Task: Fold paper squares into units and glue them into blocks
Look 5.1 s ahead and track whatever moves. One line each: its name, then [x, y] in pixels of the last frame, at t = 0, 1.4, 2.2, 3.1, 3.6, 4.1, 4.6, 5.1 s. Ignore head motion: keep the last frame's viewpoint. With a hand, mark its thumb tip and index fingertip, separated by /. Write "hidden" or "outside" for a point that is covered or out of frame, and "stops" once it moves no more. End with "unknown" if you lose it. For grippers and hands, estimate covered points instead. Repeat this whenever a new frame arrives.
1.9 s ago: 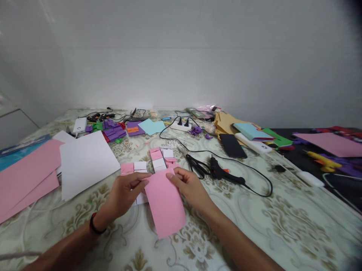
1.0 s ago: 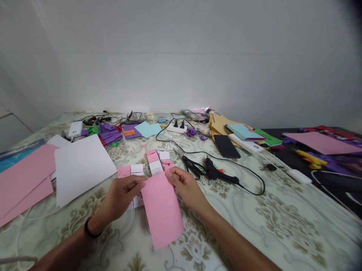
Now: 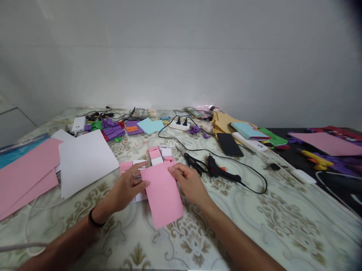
small pink paper sheet: [162, 193] [159, 187] [179, 120] [189, 148] [189, 165] [192, 154] [166, 147] [174, 145]
left hand: [150, 181]/[149, 164] [146, 177]/[146, 164] [162, 113]/[162, 124] [179, 127]/[175, 136] [178, 130]/[183, 111] unknown
right hand: [169, 167]/[172, 177] [167, 169]/[171, 179] [208, 103]/[202, 119] [206, 113]/[203, 130] [188, 127]/[189, 142] [191, 123]/[187, 133] [171, 123]/[174, 137] [177, 126]/[183, 138]

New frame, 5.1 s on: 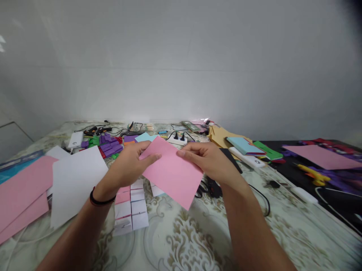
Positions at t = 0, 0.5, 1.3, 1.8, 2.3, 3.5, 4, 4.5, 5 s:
small pink paper sheet: [173, 171] [167, 153] [169, 145] [164, 140] [170, 147] [173, 165] [171, 171] [169, 174] [169, 179]
left hand: [161, 153]/[158, 158] [158, 146]/[157, 145] [162, 154]/[160, 162] [156, 149]/[155, 158] [159, 151]/[158, 150] [158, 154]/[159, 138] [154, 149]/[156, 141] [158, 155]/[158, 161] [161, 158]/[162, 163]
right hand: [175, 151]/[181, 163] [181, 143]/[184, 150] [184, 145]/[187, 152] [184, 147]/[186, 154] [188, 144]/[186, 149] [181, 151]/[183, 156] [177, 155]/[180, 160] [174, 153]/[173, 154] [171, 155]/[169, 156]

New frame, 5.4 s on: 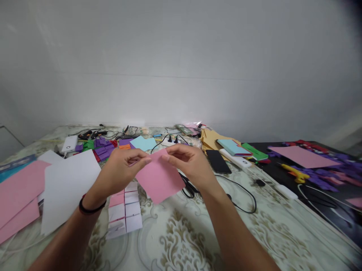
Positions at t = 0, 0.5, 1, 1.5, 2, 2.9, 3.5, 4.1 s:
small pink paper sheet: [159, 176] [154, 185] [133, 163] [159, 166] [159, 171] [159, 168] [160, 178] [160, 186]
left hand: [150, 158]/[150, 165] [149, 159]/[152, 165] [119, 136]/[119, 140] [136, 143]/[148, 147] [147, 158]/[148, 162] [147, 158]/[147, 161] [146, 157]/[146, 160] [150, 161]/[158, 153]
right hand: [162, 156]/[162, 157] [155, 166]/[157, 169] [170, 156]/[166, 143] [171, 152]/[170, 158] [167, 153]/[170, 157] [167, 155]/[172, 161] [170, 149]/[168, 156] [169, 151]/[164, 157]

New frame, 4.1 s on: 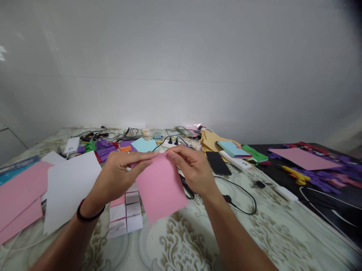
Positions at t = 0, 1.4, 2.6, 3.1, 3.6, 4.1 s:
small pink paper sheet: [160, 185] [127, 172] [160, 176] [158, 178] [159, 181] [156, 189]
left hand: [150, 162]/[159, 154] [112, 137]/[110, 142] [146, 162]/[144, 168] [146, 163]/[144, 167] [149, 165]/[148, 172] [154, 169]/[156, 174]
right hand: [169, 152]/[164, 158] [167, 162]/[159, 149] [173, 151]/[174, 155] [171, 153]/[172, 155] [164, 158]/[166, 161] [157, 170]/[157, 172]

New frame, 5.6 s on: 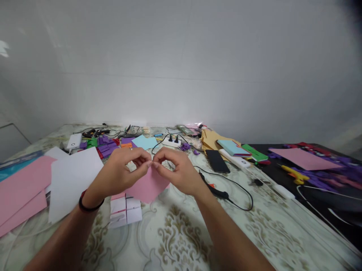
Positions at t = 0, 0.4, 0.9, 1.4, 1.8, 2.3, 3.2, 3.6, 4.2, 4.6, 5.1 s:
small pink paper sheet: [148, 181] [117, 190] [161, 219] [166, 224] [156, 216] [158, 223] [156, 204] [156, 209] [158, 221] [158, 223] [152, 258]
left hand: [151, 162]/[152, 166] [101, 145]/[101, 146] [149, 206]/[149, 199] [154, 222]/[164, 213] [147, 207]/[156, 196] [146, 213]/[156, 212] [150, 201]/[142, 191] [145, 195]/[143, 194] [146, 198]/[150, 200] [149, 200]/[148, 202] [155, 218]/[154, 223]
right hand: [154, 163]/[155, 168] [156, 178]/[158, 189] [174, 190]/[177, 197] [173, 196]/[175, 200] [171, 204]/[164, 193] [171, 209]/[163, 198] [166, 206]/[176, 218] [166, 210]/[178, 220] [167, 201]/[176, 215] [167, 201]/[169, 205] [156, 221]/[162, 228]

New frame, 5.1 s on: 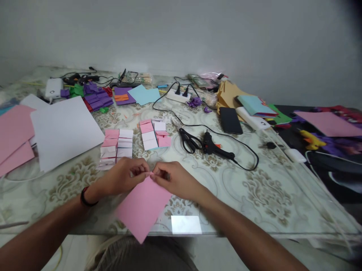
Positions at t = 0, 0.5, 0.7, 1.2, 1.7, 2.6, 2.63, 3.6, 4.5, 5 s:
small pink paper sheet: [144, 206] [138, 201] [143, 195] [149, 196] [151, 190] [138, 197] [136, 195] [135, 196] [154, 193] [152, 195]
left hand: [149, 174]/[148, 178] [146, 174]/[146, 178] [145, 172]/[144, 176] [142, 176]/[142, 180] [139, 174]/[139, 178] [134, 179]/[131, 183] [133, 177]/[130, 181] [133, 177]/[129, 185] [137, 177]/[134, 185] [142, 178]/[137, 183]
right hand: [150, 176]/[156, 182] [148, 176]/[156, 183] [154, 170]/[158, 178] [153, 174]/[152, 174] [161, 171]/[164, 174] [162, 175]/[165, 178] [165, 171]/[168, 175] [169, 180]/[171, 186] [164, 178]/[164, 184] [160, 178]/[160, 183]

